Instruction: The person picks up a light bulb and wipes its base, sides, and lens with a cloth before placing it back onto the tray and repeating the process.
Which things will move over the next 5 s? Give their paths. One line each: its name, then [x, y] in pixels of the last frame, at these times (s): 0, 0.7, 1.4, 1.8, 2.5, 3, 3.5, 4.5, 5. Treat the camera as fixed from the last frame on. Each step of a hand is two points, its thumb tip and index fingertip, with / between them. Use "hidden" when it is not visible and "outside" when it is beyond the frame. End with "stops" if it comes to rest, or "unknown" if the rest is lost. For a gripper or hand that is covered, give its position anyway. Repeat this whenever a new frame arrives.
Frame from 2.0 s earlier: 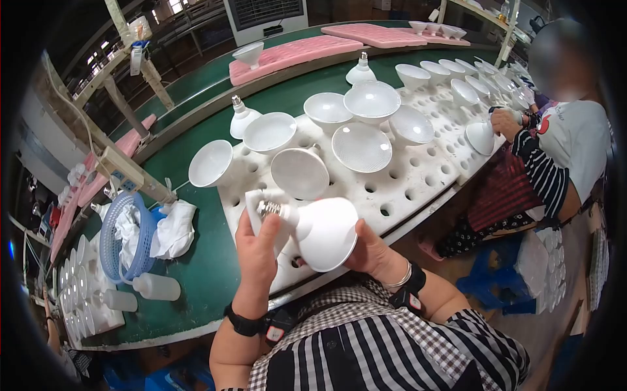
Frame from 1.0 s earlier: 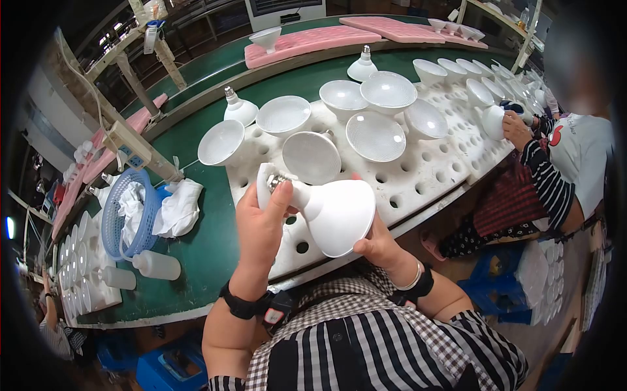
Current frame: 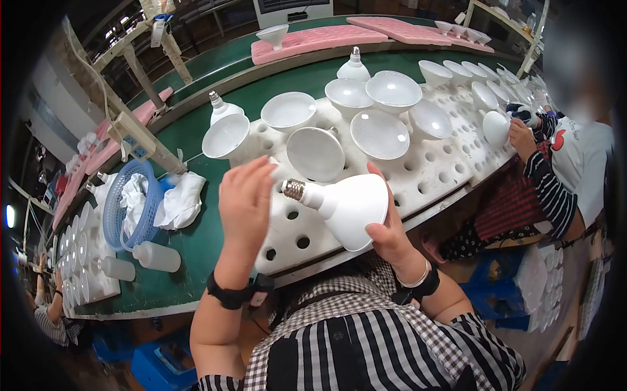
white light bulb: [349, 208] [340, 208] [314, 201] [326, 199] [354, 207] [360, 176] [354, 203] [360, 212] [290, 189]
small white wiping cloth: [273, 176] [286, 187] [287, 202] [262, 192] [341, 186] [367, 207] [299, 172] [286, 163] [216, 141]
left hand: [273, 183]/[272, 164] [290, 197]/[291, 180] [294, 218]/[294, 202] [263, 205]/[260, 186] [333, 195]/[346, 184] [360, 242]/[378, 211] [311, 194]/[303, 153] [286, 173]/[286, 149] [246, 169]/[269, 164]
right hand: [361, 230]/[369, 164] [350, 238]/[368, 168] [323, 241]/[337, 175] [361, 231]/[365, 162] [399, 215]/[353, 173] [403, 175]/[347, 172] [388, 174]/[332, 182] [399, 182]/[338, 188] [371, 231]/[326, 189]

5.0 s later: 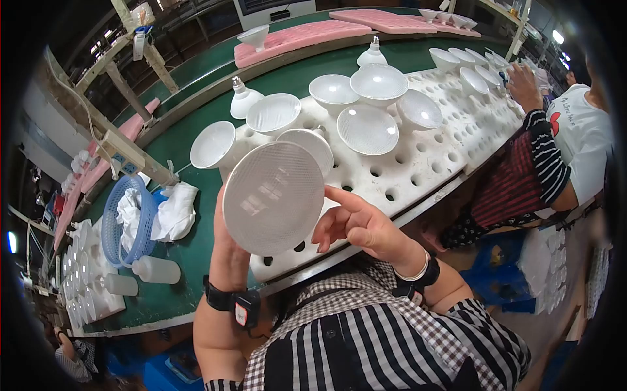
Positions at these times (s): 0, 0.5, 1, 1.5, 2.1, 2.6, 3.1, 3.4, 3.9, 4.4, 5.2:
white light bulb: [273, 198] [175, 101] [192, 116] [190, 128] [154, 143] [154, 143] [154, 143] [154, 143] [154, 143] [154, 143] hidden
white light bulb: [214, 146] [214, 146] [214, 146] [214, 146] [214, 146] [215, 150] [207, 145] [260, 195] [320, 219] [329, 234] [320, 211]
small white wiping cloth: [200, 153] [149, 143] [169, 109] [173, 112] [200, 133] [187, 150] [172, 158] [211, 184] [295, 183] [311, 197] [275, 183]
left hand: [233, 178]/[255, 170] [133, 118]/[140, 111] [177, 107]/[169, 109] [182, 116]/[171, 113] [214, 135]/[198, 126] [201, 148]/[197, 145] [181, 146]/[186, 138] [217, 189]/[216, 168] [297, 202]/[299, 173] [311, 220]/[319, 192] [279, 199]/[275, 174]
right hand: [360, 234]/[313, 192] [366, 190]/[366, 173] [368, 190]/[368, 175] [370, 189]/[367, 173] [368, 192]/[365, 179] [235, 200]/[248, 159] [208, 167]/[218, 146] [253, 212]/[249, 192] [309, 228]/[307, 212] [308, 226]/[304, 209] [312, 221]/[310, 197]

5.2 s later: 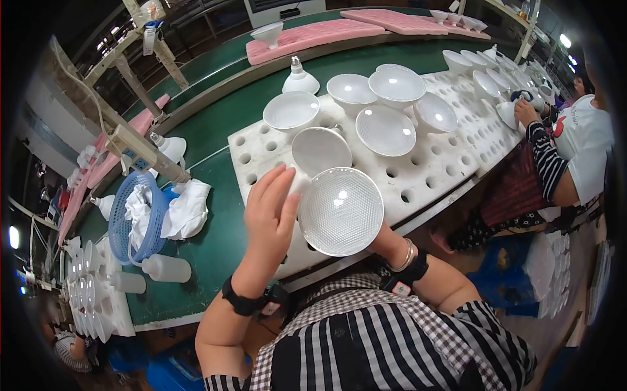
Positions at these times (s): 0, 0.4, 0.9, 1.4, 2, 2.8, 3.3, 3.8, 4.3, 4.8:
white light bulb: [340, 211] [334, 228] [347, 213] [329, 212] [328, 216] [328, 202] [342, 196] [342, 202] [338, 185] [355, 191]
small white wiping cloth: [297, 183] [316, 179] [328, 202] [300, 199] [314, 206] [290, 176] [292, 173] [323, 185] [313, 217] [321, 175]
left hand: [301, 199]/[298, 174] [314, 193]/[315, 173] [328, 226]/[333, 207] [310, 212]/[303, 181] [330, 222]/[324, 193] [302, 184]/[295, 169] [297, 185]/[298, 169] [319, 196]/[317, 175] [303, 192]/[317, 181] [311, 197]/[322, 173]
right hand: [333, 221]/[330, 197] [330, 230]/[327, 213] [338, 227]/[332, 197] [343, 238]/[340, 192] [325, 231]/[329, 198] [345, 224]/[347, 169] [377, 205]/[347, 166] [356, 230]/[352, 165] [358, 204]/[358, 149] [365, 203]/[361, 154]

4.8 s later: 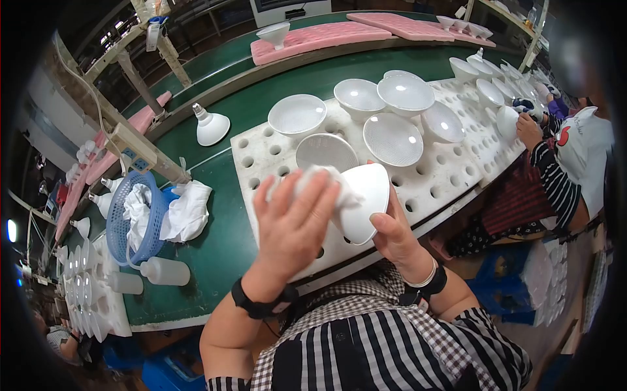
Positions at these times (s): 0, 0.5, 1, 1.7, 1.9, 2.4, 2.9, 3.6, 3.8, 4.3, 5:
white light bulb: [361, 201] [350, 211] [338, 213] [347, 216] [353, 218] [351, 213] [339, 213] [330, 217] [328, 217] [317, 226] [321, 204]
small white wiping cloth: [328, 186] [295, 168] [277, 186] [276, 166] [324, 191] [315, 190] [306, 195] [270, 191] [274, 192] [277, 193] [270, 202]
left hand: [317, 208]/[330, 184] [291, 190]/[293, 162] [284, 183]/[285, 176] [278, 187]/[281, 162] [314, 219]/[330, 197] [308, 210]/[309, 188] [302, 210]/[306, 195] [279, 189]/[278, 179] [278, 190]/[283, 183] [270, 189]/[285, 190] [270, 188]/[281, 189]
right hand: [373, 216]/[368, 164] [383, 192]/[344, 186] [367, 219]/[347, 176] [383, 181]/[334, 192] [380, 182]/[336, 189] [361, 217]/[360, 171] [340, 240]/[359, 173] [341, 263]/[358, 171] [345, 258]/[352, 171] [362, 188]/[342, 190] [327, 265]/[336, 180]

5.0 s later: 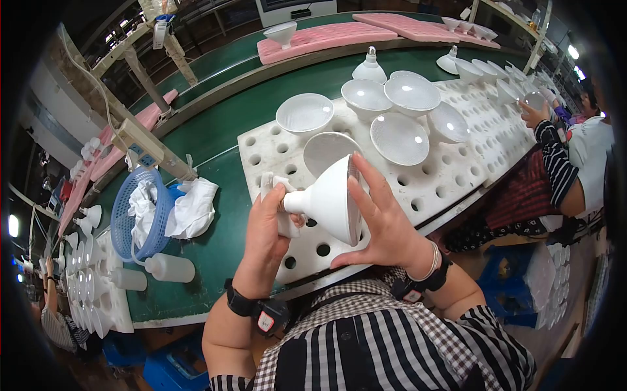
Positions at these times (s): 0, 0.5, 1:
white light bulb: [329, 200] [339, 197] [348, 213]
small white wiping cloth: [278, 198] [267, 185] [260, 174]
left hand: [278, 185]/[289, 186] [255, 173]/[266, 167] [257, 178]/[258, 160]
right hand: [334, 262]/[345, 175] [345, 246]/[364, 154] [382, 183]/[342, 190]

